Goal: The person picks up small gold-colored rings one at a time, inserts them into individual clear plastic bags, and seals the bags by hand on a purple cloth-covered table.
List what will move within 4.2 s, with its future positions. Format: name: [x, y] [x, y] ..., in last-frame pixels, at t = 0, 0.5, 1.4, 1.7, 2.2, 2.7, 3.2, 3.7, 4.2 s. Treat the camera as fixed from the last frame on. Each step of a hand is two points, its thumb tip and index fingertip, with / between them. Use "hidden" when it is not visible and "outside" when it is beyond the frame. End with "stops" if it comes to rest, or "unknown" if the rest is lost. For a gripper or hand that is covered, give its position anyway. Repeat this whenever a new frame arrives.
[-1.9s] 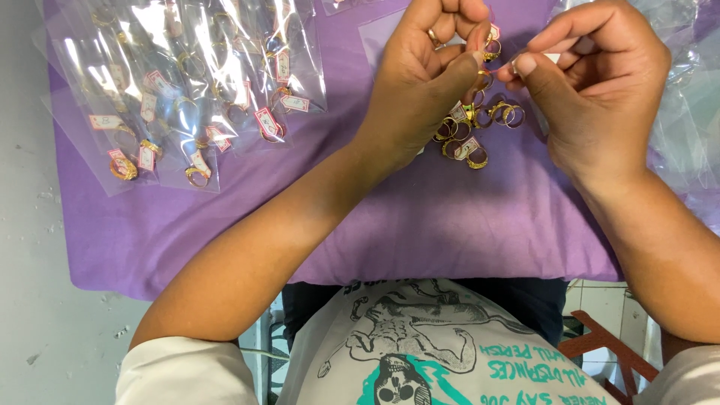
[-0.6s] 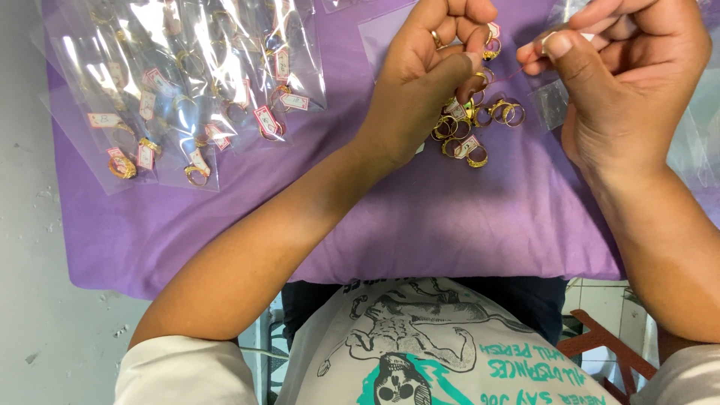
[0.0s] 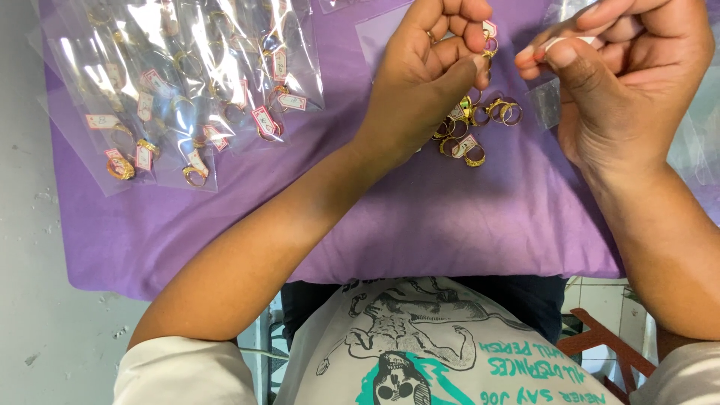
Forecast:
gold ring with dark green stone: [481, 70] [485, 77] [502, 78] [506, 77] [500, 81] [500, 82] [508, 78] [506, 80] [501, 82]
white and red paper price tag: [574, 42] [543, 50] [536, 56] [540, 55] [531, 63] [534, 62] [545, 56] [543, 57] [537, 61]
left hand: [470, 64]/[485, 18] [478, 64]/[485, 19] [477, 55]/[491, 19] [503, 69]/[500, 52] [501, 75]/[498, 76] [480, 68]/[481, 73] [478, 79]/[501, 35] [495, 46]/[493, 43] [482, 36]/[488, 28]
right hand: [553, 39]/[593, 24] [509, 51]/[555, 30] [505, 59]/[533, 44] [507, 51]/[537, 47] [507, 59]/[526, 55] [504, 58]/[528, 52] [515, 50]/[541, 46] [513, 50]/[541, 46] [510, 58]/[536, 49]

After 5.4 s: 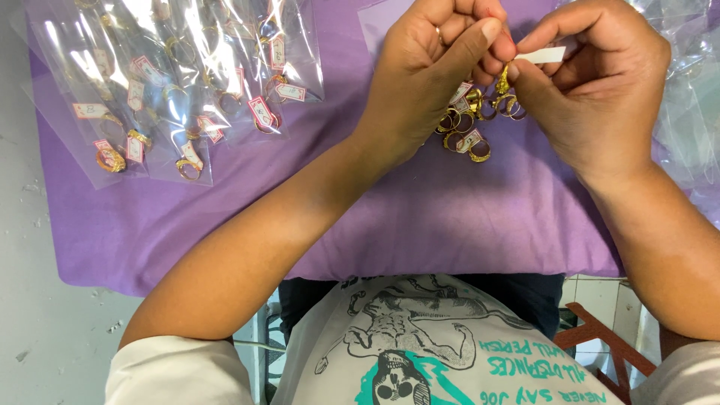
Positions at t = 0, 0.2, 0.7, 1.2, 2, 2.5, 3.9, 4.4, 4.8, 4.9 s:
gold ring with dark green stone: [503, 80] [500, 82] [507, 71] [510, 68] [521, 66] [515, 70] hidden [507, 65] [516, 56] [515, 56]
white and red paper price tag: [541, 55] [539, 63] [550, 56] [554, 55] [566, 51] [560, 56] hidden hidden hidden hidden
left hand: [493, 22]/[501, 26] [495, 22]/[501, 30] [497, 26]/[502, 9] [513, 51]/[511, 7] [505, 46]/[507, 53] [503, 54]/[491, 66] [499, 62]/[488, 73] [491, 73]/[484, 83] [498, 59]/[494, 65] [496, 58]/[493, 62]
right hand: [506, 54]/[528, 44] [504, 60]/[525, 51] [505, 50]/[533, 45] [514, 49]/[540, 46] [524, 41]/[556, 40] [517, 46]/[546, 49] [505, 48]/[521, 61] [521, 62]/[519, 71] [534, 52]/[525, 63] [531, 59]/[524, 64]

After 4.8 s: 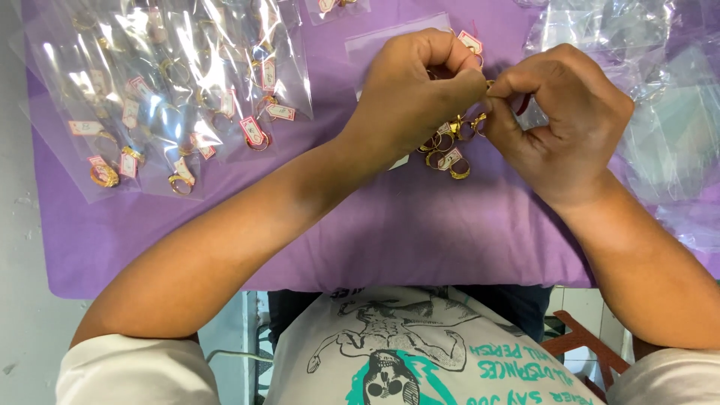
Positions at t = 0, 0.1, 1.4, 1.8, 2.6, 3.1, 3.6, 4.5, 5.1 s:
gold ring with dark green stone: [488, 85] [488, 85] [475, 91] [472, 90] [480, 73] [480, 75] [480, 77] [478, 85] [477, 90]
left hand: [472, 88]/[469, 93] [471, 87]/[468, 91] [466, 67]/[471, 50] [485, 68]/[463, 52] [479, 53]/[463, 63] [481, 60]/[465, 73] [484, 69]/[477, 73] [462, 75]/[475, 60] [440, 84]/[483, 73]
right hand: [506, 81]/[497, 92] [503, 87]/[496, 92] [496, 82]/[495, 97] [492, 76]/[497, 89] [492, 67]/[536, 40] [501, 65]/[558, 46] [500, 55]/[542, 48] [488, 69]/[536, 64] [497, 65]/[532, 67]

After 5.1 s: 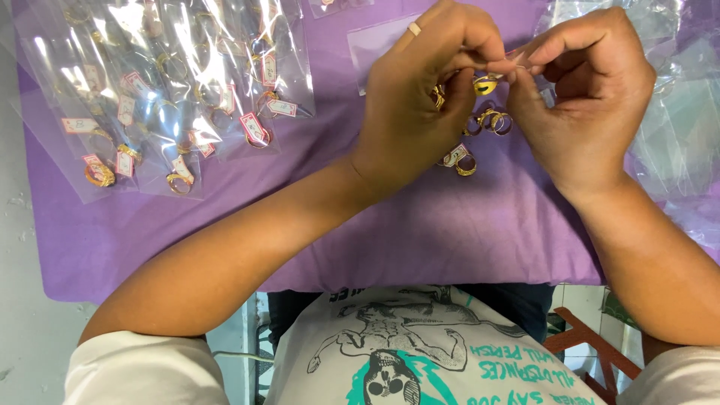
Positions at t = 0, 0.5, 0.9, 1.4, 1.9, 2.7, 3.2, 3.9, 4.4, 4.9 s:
gold ring with dark green stone: [485, 84] [484, 88] [478, 93] [479, 90] [480, 104] hidden hidden hidden hidden [487, 112]
white and red paper price tag: [506, 68] [505, 63] [503, 66] [501, 68] [490, 75] [494, 84] [496, 89] [497, 83] [491, 82] [485, 81]
left hand: [446, 78]/[493, 66] [488, 56]/[492, 69] [499, 50]/[479, 62] [496, 53]/[486, 58] [475, 74]/[479, 55] [452, 100]/outside [471, 85]/outside [490, 67]/[489, 4] [485, 80]/[502, 6] [501, 74]/[508, 31]
right hand: [504, 59]/[541, 61] [504, 57]/[545, 60] [503, 62]/[556, 54] [510, 55]/[560, 54] [494, 70]/[537, 65] [495, 64]/[480, 85] [502, 82]/[502, 67] [499, 85]/[512, 64] [499, 99]/[508, 61] [499, 92]/[522, 53]

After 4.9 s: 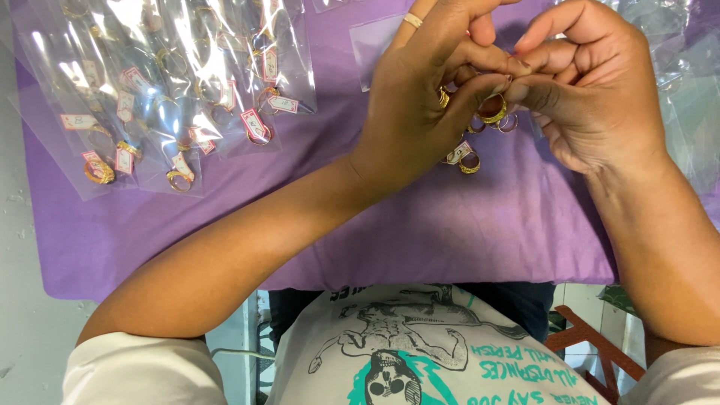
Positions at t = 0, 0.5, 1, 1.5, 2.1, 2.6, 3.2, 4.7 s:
gold ring with dark green stone: [492, 108] [486, 109] hidden hidden hidden hidden [475, 81] [544, 94]
white and red paper price tag: [490, 76] [484, 75] hidden hidden hidden hidden [490, 55] [491, 71]
left hand: [507, 69]/[515, 25] [482, 79]/outside [457, 80]/outside [461, 90]/outside [477, 86]/outside [468, 84]/outside [485, 45]/[450, 29] [524, 88]/[499, 56]
right hand: [504, 87]/[528, 48] [491, 74]/[538, 32] [493, 67]/[507, 61] [507, 57]/[502, 78] [516, 59]/[508, 51] [506, 58]/[516, 80] [492, 58]/[505, 78] [484, 80]/[494, 76]

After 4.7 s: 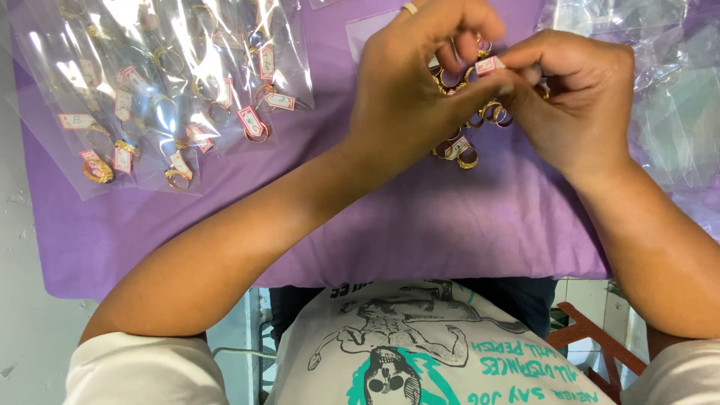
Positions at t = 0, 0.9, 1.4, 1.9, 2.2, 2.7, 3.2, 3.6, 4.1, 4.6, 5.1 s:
gold ring with dark green stone: [541, 88] [523, 60] [531, 41] [554, 31] [570, 29] [570, 24] [568, 31] [567, 36] [599, 15] [568, 21] [537, 44]
white and red paper price tag: [488, 65] [482, 31] [473, 19] [503, 52] [517, 66] [520, 58] [508, 63] [501, 65] hidden hidden hidden
small clear plastic bag: [401, 40] [401, 40] [401, 40] [401, 40] [401, 40] [411, 39] [437, 47] [434, 48] [435, 53] [440, 57] [451, 83]
left hand: [521, 82]/[496, 50] [480, 8]/[463, 40] [459, 2]/[461, 8] outside [436, 72]/[417, 28] [418, 66]/[422, 14] [468, 55]/[433, 69] [468, 48]/[444, 63] [444, 32]/[453, 33] [461, 40]/[448, 55] [471, 68]/[447, 67]
right hand: [482, 75]/[492, 71] [487, 68]/[499, 46] [488, 58]/[531, 24] [544, 27]/[539, 18] [564, 24]/[546, 12] [588, 7]/[556, 14] [580, 10]/[554, 22] [543, 39]/[577, 17] [610, 16]/outside [576, 20]/outside [544, 41]/[563, 28]

